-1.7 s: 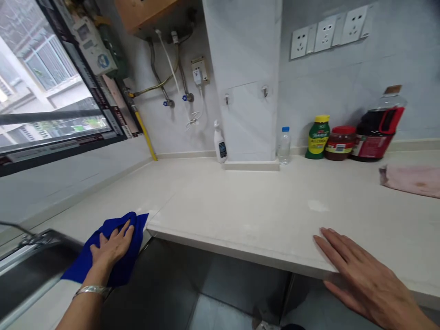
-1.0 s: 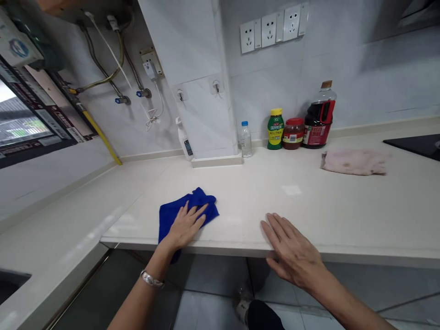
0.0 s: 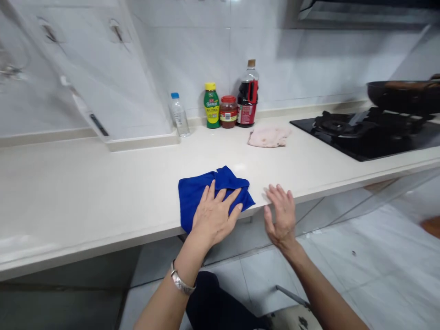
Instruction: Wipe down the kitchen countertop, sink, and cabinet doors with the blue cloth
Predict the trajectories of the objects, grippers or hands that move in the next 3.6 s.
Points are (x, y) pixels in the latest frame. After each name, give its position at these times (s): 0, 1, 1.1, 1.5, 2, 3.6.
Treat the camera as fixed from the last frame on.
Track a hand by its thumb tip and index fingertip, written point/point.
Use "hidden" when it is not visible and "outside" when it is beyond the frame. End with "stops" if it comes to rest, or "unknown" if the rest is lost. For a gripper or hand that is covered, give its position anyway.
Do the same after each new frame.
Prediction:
blue cloth: (213, 199) (177, 202) (174, 202) (161, 203) (234, 188) (138, 199)
right hand: (266, 209)/(267, 192) (261, 212)/(261, 197) (261, 212)/(260, 197) (260, 212)/(260, 198) stops

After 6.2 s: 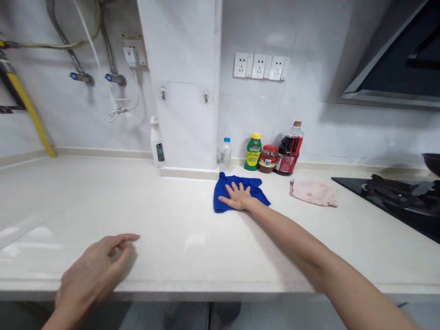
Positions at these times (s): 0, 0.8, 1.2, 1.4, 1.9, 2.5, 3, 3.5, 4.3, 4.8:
blue cloth: (238, 193) (182, 198) (159, 195) (131, 203) (161, 190) (204, 188) (252, 210) (283, 256) (163, 277) (88, 274)
left hand: (123, 245)/(133, 240) (76, 241)/(90, 248) (76, 243)/(91, 251) (76, 241)/(90, 251) (74, 240)/(85, 251) (72, 239)/(84, 250) (73, 239)/(87, 246) (74, 240)/(84, 242) (77, 239)/(88, 244) outside/(0, 267)
right hand: (218, 197)/(226, 185) (157, 209)/(171, 192) (129, 204)/(144, 189) (106, 213)/(120, 196) (153, 195)/(154, 186) (197, 193)/(200, 185) (245, 217)/(244, 203) (283, 276)/(269, 246) outside/(156, 281) (45, 305)/(75, 258)

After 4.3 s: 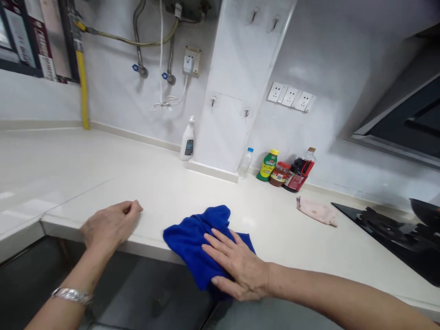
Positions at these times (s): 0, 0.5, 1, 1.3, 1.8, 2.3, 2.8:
blue cloth: (208, 245) (147, 230) (122, 218) (112, 210) (100, 200) (30, 233) (37, 223)
left hand: (136, 202)/(134, 209) (74, 213)/(80, 209) outside outside outside outside outside
right hand: (215, 288)/(201, 247) (125, 243)/(134, 217) (94, 223)/(109, 204) unknown

